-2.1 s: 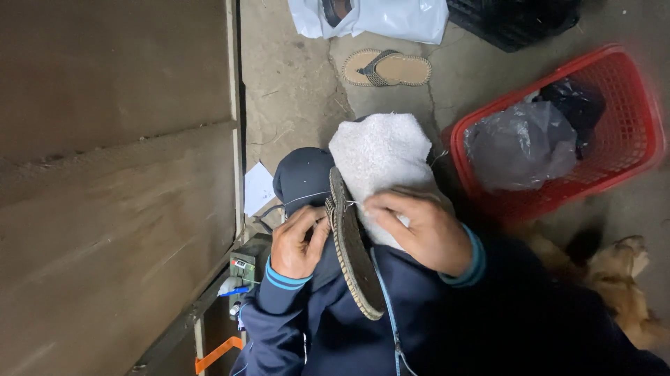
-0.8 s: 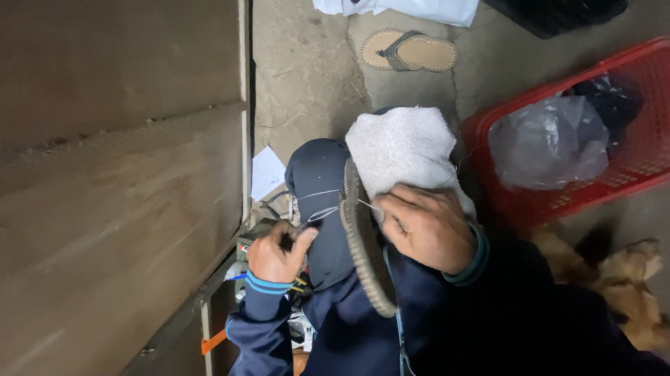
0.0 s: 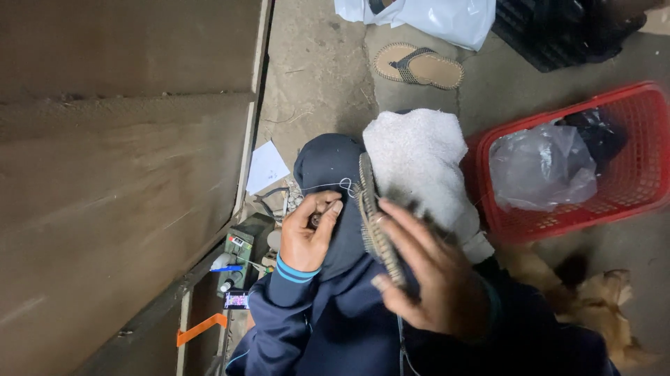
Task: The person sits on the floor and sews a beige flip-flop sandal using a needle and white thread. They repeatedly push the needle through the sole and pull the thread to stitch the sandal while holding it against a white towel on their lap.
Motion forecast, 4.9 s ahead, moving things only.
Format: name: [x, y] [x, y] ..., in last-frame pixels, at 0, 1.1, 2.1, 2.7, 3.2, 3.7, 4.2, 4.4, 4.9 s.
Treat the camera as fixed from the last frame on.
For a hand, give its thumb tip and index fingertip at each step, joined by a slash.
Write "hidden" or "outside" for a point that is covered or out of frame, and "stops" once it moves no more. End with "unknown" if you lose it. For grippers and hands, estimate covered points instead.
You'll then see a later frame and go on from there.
beige flip-flop sandal: [378, 223] [424, 201] stops
sewing needle with handle: [319, 214] [377, 223] [308, 228] [195, 250] [361, 220] [371, 221] stops
white thread: [344, 186] [342, 185] [359, 188] [338, 186] [326, 198] [474, 179] [334, 197] stops
left hand: [337, 206]/[338, 198] [393, 205]/[383, 224] [325, 220]/[331, 226] [202, 220]/[177, 207] [371, 210]/[381, 202] [378, 216]/[381, 223] [381, 212]/[375, 228] [381, 210]/[395, 190] [382, 209]/[395, 192]
right hand: [379, 279]/[382, 218] [478, 197]/[449, 198] [472, 210]/[454, 202] [472, 212]/[459, 208] [466, 220]/[465, 216] [605, 161]/[589, 195] [462, 258]/[455, 198] [453, 247]/[451, 200] [455, 233]/[457, 222]

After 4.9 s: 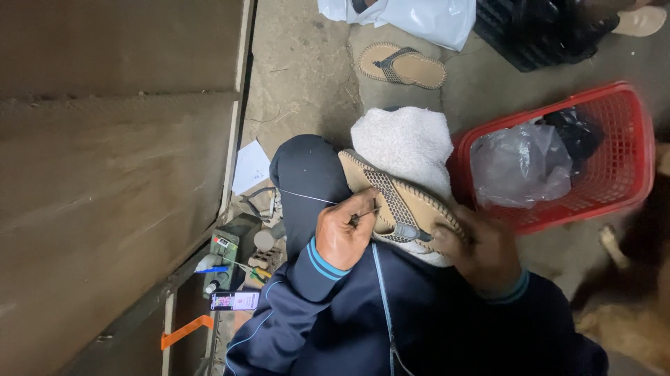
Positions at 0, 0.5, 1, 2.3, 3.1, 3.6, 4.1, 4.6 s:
beige flip-flop sandal: [403, 204] [403, 203] [402, 201] [398, 201] [397, 201] [396, 201] [375, 219] [375, 211]
sewing needle with handle: [357, 218] [352, 219] [364, 217] [356, 200] [362, 211] [362, 211] [337, 210] [346, 199]
white thread: [316, 198] [313, 201] [315, 204] [309, 204] [317, 205] [317, 204] [347, 190] [353, 180]
left hand: [363, 208]/[376, 191] [373, 205]/[382, 201] [385, 212]/[375, 236] [360, 217]/[363, 195] [364, 222]/[374, 201] [363, 221]/[372, 202] [330, 218]/[346, 202] [340, 203]/[362, 190]
right hand: [435, 231]/[437, 220] [427, 221]/[431, 209] [428, 219]/[430, 203] [413, 227]/[433, 196] [413, 228]/[431, 198] [413, 229]/[431, 199] [396, 272]/[387, 221] [394, 268]/[383, 213]

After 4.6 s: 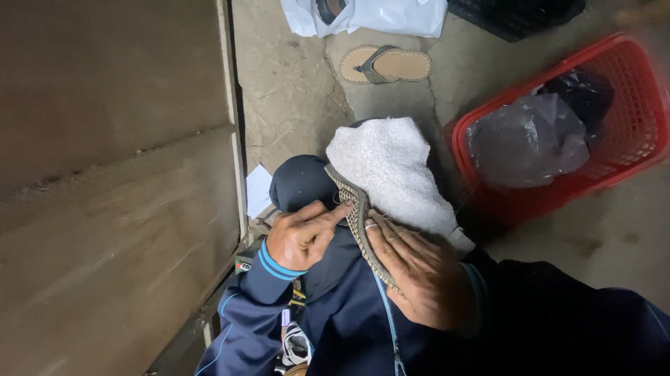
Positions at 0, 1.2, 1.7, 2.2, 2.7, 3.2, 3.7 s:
beige flip-flop sandal: [361, 225] [350, 244] [352, 242] [355, 244] [353, 232] [362, 226] [363, 224]
sewing needle with handle: [333, 216] [314, 227] [325, 222] [299, 236] [317, 221] [341, 237] [337, 235]
white thread: [337, 196] hidden [347, 215] [313, 220] [282, 224] [298, 225] [290, 228]
left hand: [329, 221]/[347, 205] [323, 224]/[319, 230] [334, 224]/[327, 227] [324, 236]/[298, 241] [312, 239]/[315, 213] [335, 249]/[347, 228] [333, 247]/[345, 225]
right hand: [391, 278]/[367, 227] [372, 237]/[374, 239] [363, 217]/[350, 203] [368, 220]/[352, 187] [371, 268]/[361, 220] [401, 242]/[365, 218] [386, 237]/[363, 235]

